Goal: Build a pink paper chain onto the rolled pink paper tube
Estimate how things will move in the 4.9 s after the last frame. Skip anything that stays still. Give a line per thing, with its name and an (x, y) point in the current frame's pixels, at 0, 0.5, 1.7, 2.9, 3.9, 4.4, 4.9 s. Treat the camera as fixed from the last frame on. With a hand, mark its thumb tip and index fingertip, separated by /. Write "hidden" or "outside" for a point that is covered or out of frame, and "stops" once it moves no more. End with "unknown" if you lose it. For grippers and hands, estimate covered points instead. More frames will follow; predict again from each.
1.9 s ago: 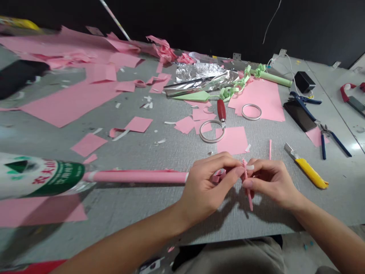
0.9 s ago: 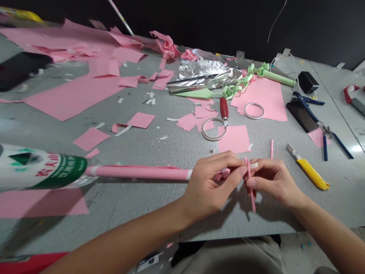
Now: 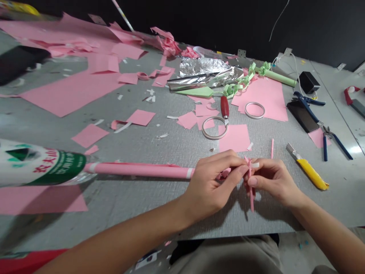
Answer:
thin pink paper strip: (251, 186) (251, 186) (255, 167) (253, 161) (251, 162) (253, 162) (253, 165)
left hand: (245, 166)/(250, 178) (245, 165)/(249, 178) (234, 161)/(236, 173) (243, 162)/(249, 166) (249, 163)/(248, 166) (245, 161)/(246, 171) (247, 163)/(247, 172)
right hand: (246, 182)/(249, 182) (246, 182)/(247, 184) (257, 165)/(253, 176) (254, 166)/(246, 176) (250, 166)/(244, 174) (253, 165)/(247, 177) (253, 170)/(253, 169)

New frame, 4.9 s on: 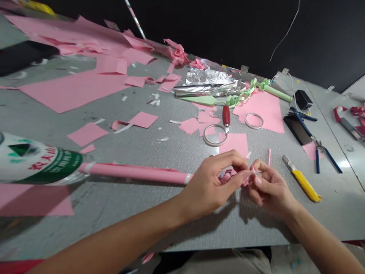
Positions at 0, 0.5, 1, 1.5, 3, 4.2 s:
thin pink paper strip: (253, 174) (252, 174) (251, 174) (252, 174) (282, 154) (277, 204)
folded pink paper spear tip: (245, 179) (245, 179) (245, 179) (245, 179) (245, 179) (273, 185)
left hand: (248, 171)/(248, 179) (246, 170)/(248, 177) (252, 172)/(247, 178) (252, 173)/(255, 183) (228, 145)/(239, 144) (260, 188)/(257, 193)
right hand: (253, 178)/(252, 177) (254, 177)/(252, 181) (253, 179)/(253, 186) (253, 177)/(250, 190) (278, 159)/(269, 159) (282, 209)/(272, 207)

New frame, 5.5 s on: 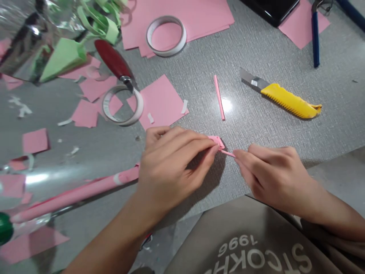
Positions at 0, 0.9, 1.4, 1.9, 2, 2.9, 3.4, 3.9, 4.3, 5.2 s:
thin pink paper strip: (233, 155) (228, 149) (227, 151) (224, 151) (223, 151) (222, 137) (158, 97) (185, 120) hidden (194, 186)
folded pink paper spear tip: (216, 142) (206, 144) (210, 149) (207, 151) (203, 154) (169, 155) hidden hidden hidden (275, 206)
left hand: (215, 144)/(218, 149) (204, 144)/(215, 140) (202, 148)/(215, 146) (209, 151)/(217, 148) (210, 153)/(218, 150) (196, 146)/(204, 157) (150, 160)/(186, 162) (191, 191)/(203, 195) (198, 243)/(210, 210) (170, 206)/(188, 203)
right hand: (243, 160)/(239, 167) (244, 150)/(236, 158) (240, 153)/(230, 158) (243, 150)/(231, 159) (242, 150)/(231, 159) (232, 143)/(212, 115) (118, 161)/(156, 157) unknown

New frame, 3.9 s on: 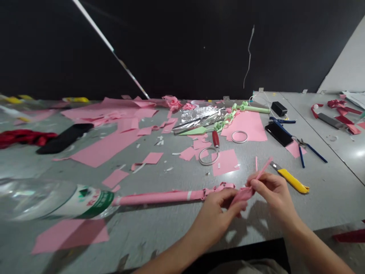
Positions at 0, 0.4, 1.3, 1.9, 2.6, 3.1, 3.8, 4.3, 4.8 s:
thin pink paper strip: (261, 173) (287, 189) (245, 206) (246, 212) (242, 213) (241, 212) (253, 184) (241, 193) (237, 198)
folded pink paper spear tip: (242, 197) (275, 222) (289, 204) (293, 208) (279, 230) (268, 248) (299, 185) hidden hidden
left hand: (249, 204)/(245, 216) (245, 240)/(246, 230) (238, 210)/(242, 214) (237, 213)/(240, 219) (236, 217)/(239, 222) (237, 208)/(239, 213) (226, 200)/(227, 201) (229, 200)/(234, 199) (225, 209)/(232, 212)
right hand: (252, 182)/(250, 189) (278, 199)/(268, 193) (259, 212)/(251, 222) (252, 213)/(247, 219) (246, 217)/(242, 229) (240, 215)/(236, 226) (256, 183)/(256, 189) (243, 191)/(240, 199) (239, 196)/(235, 205)

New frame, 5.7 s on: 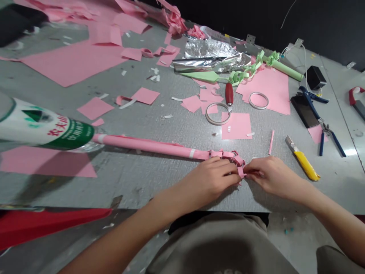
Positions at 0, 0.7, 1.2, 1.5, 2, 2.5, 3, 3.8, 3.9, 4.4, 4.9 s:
rolled pink paper tube with paper chain: (170, 150) (172, 150) (188, 156) (191, 159) (194, 161) (195, 159) (193, 156) stops
thin pink paper strip: (246, 174) (251, 177) (276, 166) (274, 173) (266, 189) (281, 177) (264, 161) (254, 181) (253, 181) (255, 184) (253, 196)
left hand: (238, 180)/(237, 183) (230, 178)/(243, 183) (255, 175)/(257, 175) (268, 178)/(270, 170) (261, 187)/(265, 195) (255, 186)/(258, 170) (261, 171)/(256, 172) (255, 172)/(254, 174) (255, 172)/(254, 175) (252, 181)/(255, 185) (254, 191)/(255, 196)
right hand: (250, 174)/(243, 178) (258, 176)/(254, 181) (283, 169)/(282, 177) (280, 175)/(274, 181) (270, 190)/(265, 196) (285, 183)/(277, 183) (274, 161)/(271, 165) (267, 174)/(259, 179) (264, 175)/(258, 179) (265, 175)/(262, 183) (261, 179)/(259, 188)

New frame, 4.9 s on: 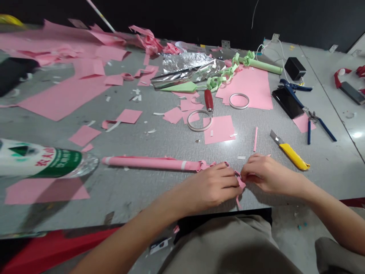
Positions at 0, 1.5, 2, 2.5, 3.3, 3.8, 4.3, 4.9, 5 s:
rolled pink paper tube with paper chain: (167, 164) (166, 165) (167, 165) (167, 165) (168, 164) (169, 163) (172, 164) (175, 164) (176, 164)
thin pink paper strip: (238, 195) (244, 186) (245, 185) (247, 185) (249, 174) (264, 155) (254, 171) (252, 177) (252, 178)
left hand: (238, 189)/(241, 194) (240, 184)/(241, 187) (245, 185)/(242, 187) (248, 188)/(243, 186) (247, 193)/(242, 184) (247, 165)/(249, 164) (246, 173)/(249, 172) (251, 183)/(251, 184) (251, 184)/(248, 185)
right hand: (248, 176)/(245, 186) (252, 181)/(244, 185) (254, 184)/(247, 187) (252, 182)/(249, 187) (255, 175)/(250, 182) (272, 161)/(264, 162) (259, 170)/(256, 176) (256, 174)/(252, 179) (255, 175)/(251, 181)

